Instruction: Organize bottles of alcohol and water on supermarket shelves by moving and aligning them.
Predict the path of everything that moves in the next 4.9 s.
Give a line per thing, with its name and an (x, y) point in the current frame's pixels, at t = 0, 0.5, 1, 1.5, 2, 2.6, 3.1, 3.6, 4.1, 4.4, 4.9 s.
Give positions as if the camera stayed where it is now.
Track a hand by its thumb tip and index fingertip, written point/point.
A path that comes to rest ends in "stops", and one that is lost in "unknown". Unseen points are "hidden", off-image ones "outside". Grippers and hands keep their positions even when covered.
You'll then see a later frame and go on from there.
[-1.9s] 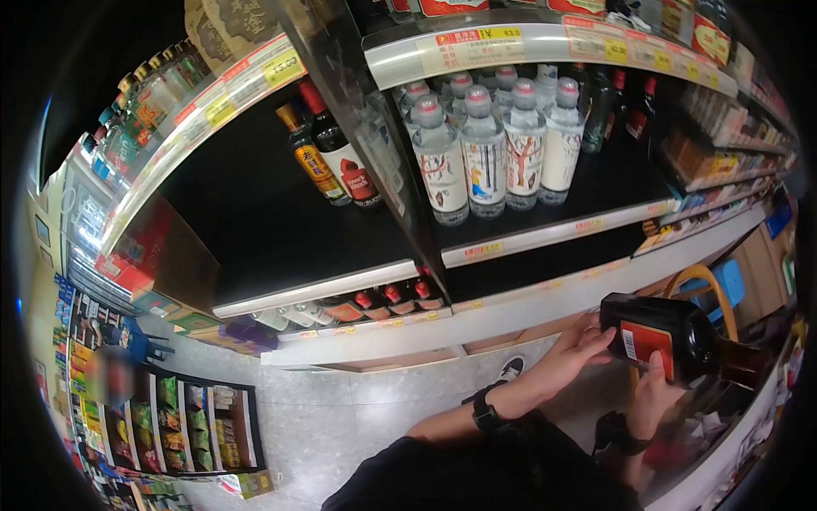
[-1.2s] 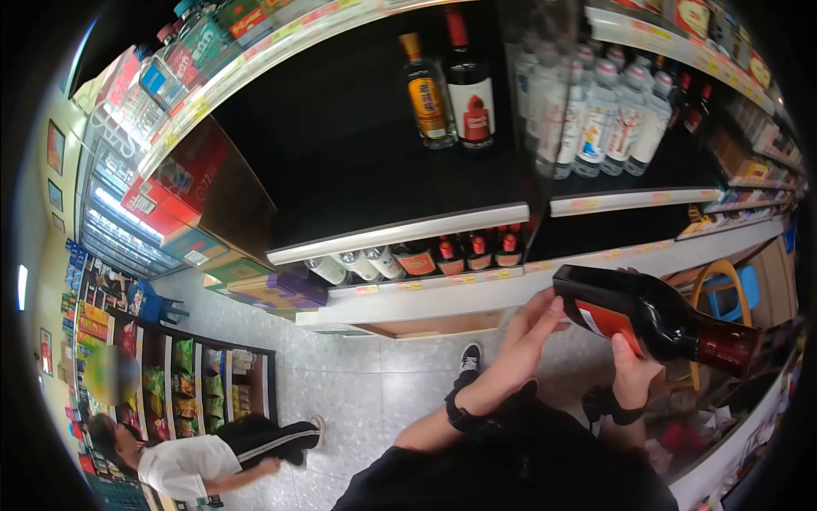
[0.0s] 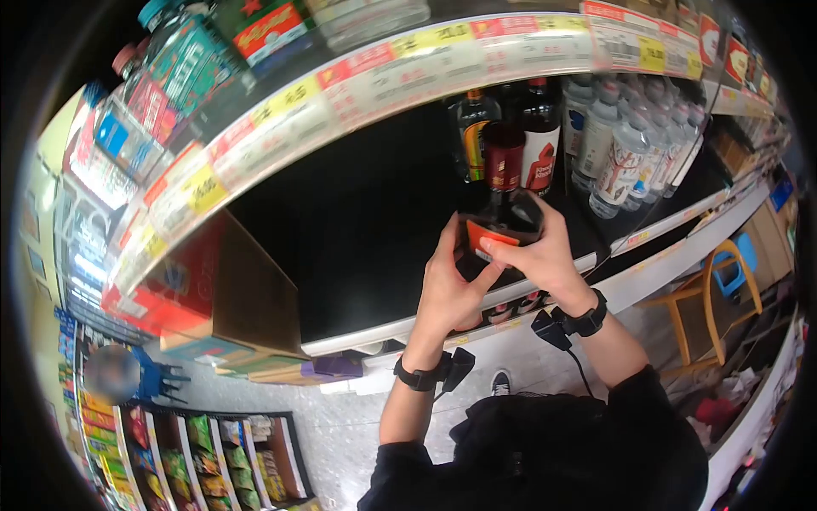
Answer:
large dark bottle with maroon cap and orange label: (500, 220) (486, 201) (487, 168) (487, 168) (489, 178) stops
small dark bottle with red cap and orange label: (701, 117) (701, 117) (701, 117) (701, 117) (701, 117) (701, 117) (701, 117) (701, 117) (708, 124) (712, 129) (719, 138)
left hand: (499, 264)/(463, 216) (494, 241)/(454, 212) (498, 199)/(444, 182) (496, 197)/(434, 181) (570, 294)/(559, 287) (722, 357)/(719, 349) (733, 318)/(730, 312) (720, 226)/(717, 233) (719, 206)/(716, 206) (730, 198)/(726, 197) (726, 196)/(723, 195)
right hand: (483, 247)/(489, 201) (486, 229)/(492, 183) (504, 235)/(517, 201) (513, 213)/(524, 192) (632, 306)/(619, 284) (734, 364)/(729, 354) (747, 324)/(743, 317) (738, 195)/(744, 178) (695, 126)/(702, 113) (688, 117)/(692, 108) (713, 123)/(711, 111)

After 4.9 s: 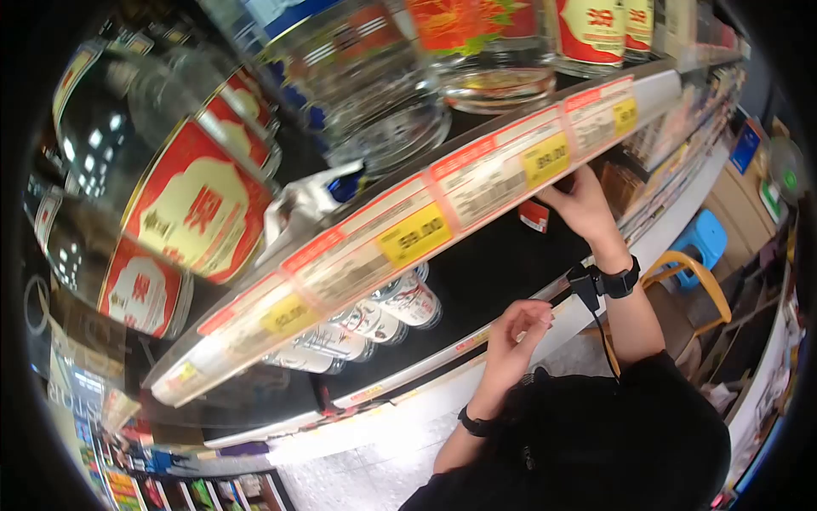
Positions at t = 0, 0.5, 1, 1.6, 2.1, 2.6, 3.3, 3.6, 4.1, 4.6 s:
small dark bottle with red cap and orange label: (541, 207) (541, 213) (556, 364) outside (317, 510) (226, 436) (243, 388) (238, 376) (250, 376) (248, 361)
left hand: (549, 314)/(551, 305) (523, 316)/(533, 314) (513, 360)/(514, 329) (463, 492)/(481, 472) (310, 475)/(311, 454) (216, 443)/(229, 415) (219, 405)/(250, 387) (216, 400)/(245, 379) (222, 396)/(248, 375) (223, 389)/(248, 369)
right hand: (532, 178)/(541, 148) (544, 186)/(547, 187) (581, 394)/(595, 365) outside outside (225, 440)/(217, 435) (220, 385)/(226, 377) (217, 390)/(221, 362) (249, 415)/(267, 379) (246, 392)/(265, 357)

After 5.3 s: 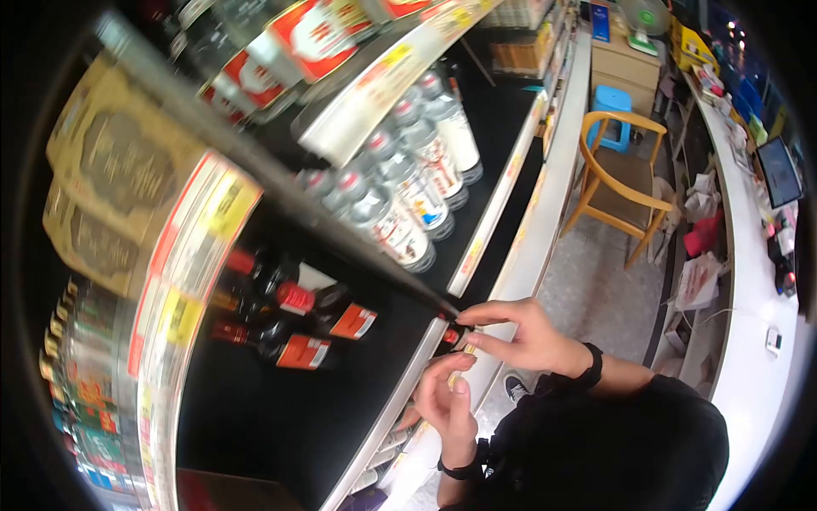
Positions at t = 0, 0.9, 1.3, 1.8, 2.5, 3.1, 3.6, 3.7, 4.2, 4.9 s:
small dark bottle with red cap and orange label: (449, 75) (449, 75) (449, 75) hidden hidden (516, 63) (613, 138) (624, 158) (600, 284) (336, 419)
left hand: (457, 376)/(456, 357) (643, 182)/(638, 178) (590, 144)/(587, 143) (525, 116)/(519, 113) (517, 102)/(512, 103) (523, 106)/(511, 103) (594, 164)/(566, 161) (606, 186)/(578, 181) (553, 323)/(524, 312) (353, 417)/(317, 407)
right hand: (471, 342)/(462, 318) (662, 155)/(658, 160) (598, 107)/(591, 94) (465, 74)/(457, 67) (481, 71)/(473, 65) (510, 58)/(502, 45) (618, 128)/(608, 105) (631, 151)/(622, 126) (622, 303)/(606, 263) (327, 438)/(299, 422)

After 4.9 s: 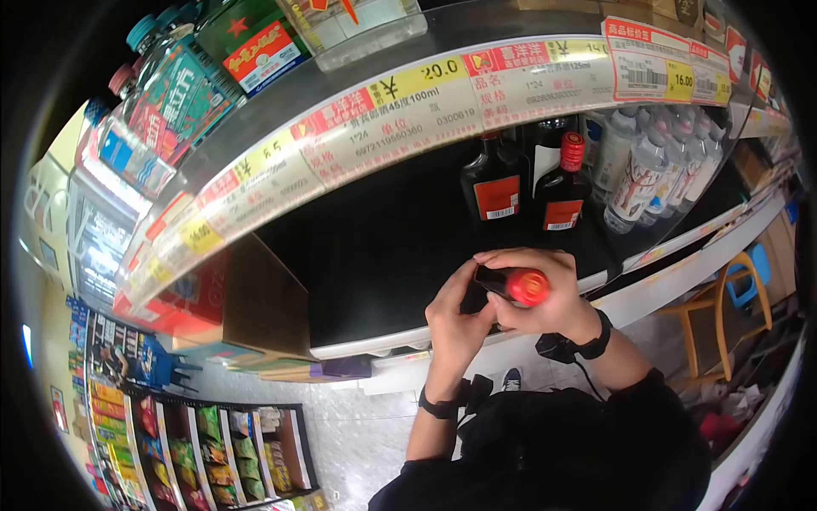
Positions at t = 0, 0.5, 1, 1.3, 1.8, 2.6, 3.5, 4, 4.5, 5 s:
small dark bottle with red cap and orange label: (506, 284) (501, 249) (503, 220) stops
clear glass bottle with blue cap: (700, 125) (700, 125) (700, 125) (700, 125) (700, 125) (700, 125) (714, 150) (721, 164) (726, 165) (769, 233)
left hand: (495, 293)/(474, 259) (508, 269)/(479, 252) (506, 244)/(480, 228) (502, 244)/(480, 231) (578, 284)/(560, 270) (734, 265)/(733, 258) (734, 193)/(728, 186) (737, 194)/(727, 182) (721, 173)/(707, 170) (750, 218)/(740, 210)
right hand: (491, 294)/(489, 258) (505, 263)/(522, 219) (512, 283)/(530, 234) (522, 279)/(536, 234) (643, 306)/(645, 289) (763, 240)/(766, 222) (720, 145)/(715, 123) (720, 158)/(723, 136) (729, 171)/(730, 158) (754, 242)/(762, 209)

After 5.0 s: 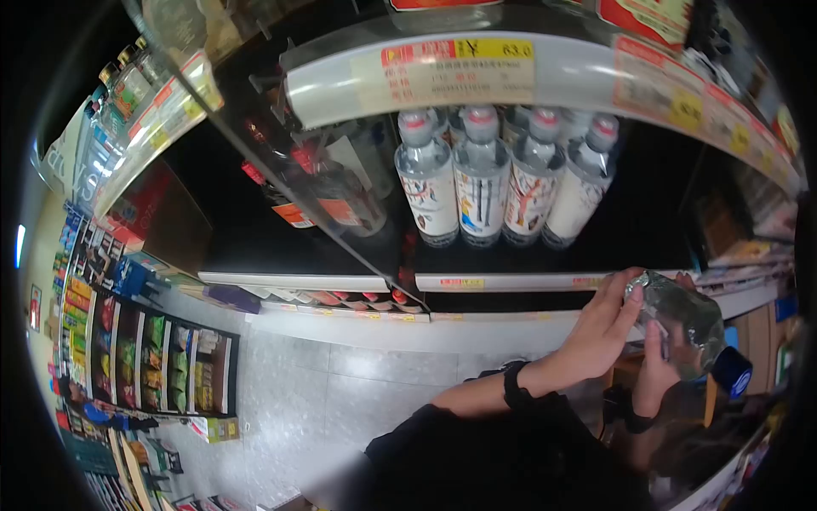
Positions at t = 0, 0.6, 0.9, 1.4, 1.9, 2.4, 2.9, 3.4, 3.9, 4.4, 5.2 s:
clear glass bottle with blue cap: (679, 326) (477, 498) (317, 404) (279, 258) (310, 215) (317, 215) (332, 211) (324, 218) stops
clear bottle with gold cap and holographic yellow label: (637, 147) (637, 147) (637, 147) (637, 147) (637, 147) (637, 147) (637, 147) (637, 147) (637, 147) (647, 167) (661, 200)
left hand: (630, 288)/(631, 272) (417, 427)/(460, 392) (300, 354)/(335, 316) (250, 252)/(297, 236) (270, 229)/(313, 227) (270, 239)/(314, 226) (284, 255)/(302, 230) (428, 350)/(439, 345) (604, 368)/(601, 370) (614, 259)/(617, 260) (629, 237)/(622, 216)
right hand: (643, 327)/(682, 287) (451, 485)/(502, 464) (313, 403)/(309, 373) (275, 265)/(277, 218) (297, 242)/(329, 186) (322, 255)/(349, 222) (340, 268)/(361, 236) (460, 363)/(465, 348) (642, 365)/(650, 355) (626, 141)/(636, 110) (679, 211)/(687, 185)

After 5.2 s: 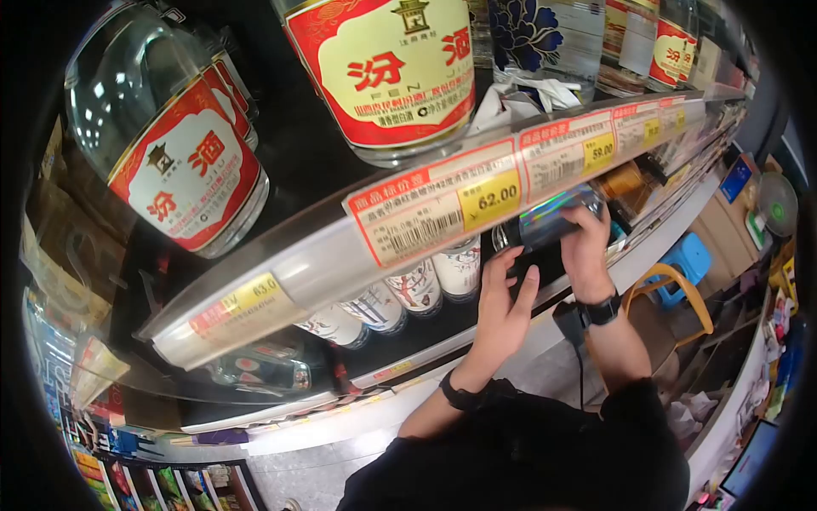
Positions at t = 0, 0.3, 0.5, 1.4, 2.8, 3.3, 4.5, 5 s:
clear bottle with gold cap and holographic yellow label: (551, 220) (621, 308) (611, 375) (275, 476) (204, 379) (209, 378) (224, 376) (224, 376)
left hand: (531, 271)/(518, 250) (548, 327)/(529, 296) (544, 370)/(536, 342) (257, 426)/(282, 414) (240, 405)/(225, 384) (235, 403)/(223, 374) (220, 433)/(230, 429) (388, 446)/(400, 449)
right hand: (575, 218)/(577, 184) (641, 325)/(651, 258) (641, 395)/(651, 316) (259, 501)/(223, 462) (201, 410)/(187, 390) (225, 436)/(212, 410) (301, 436)/(298, 427) (467, 426)/(471, 415)

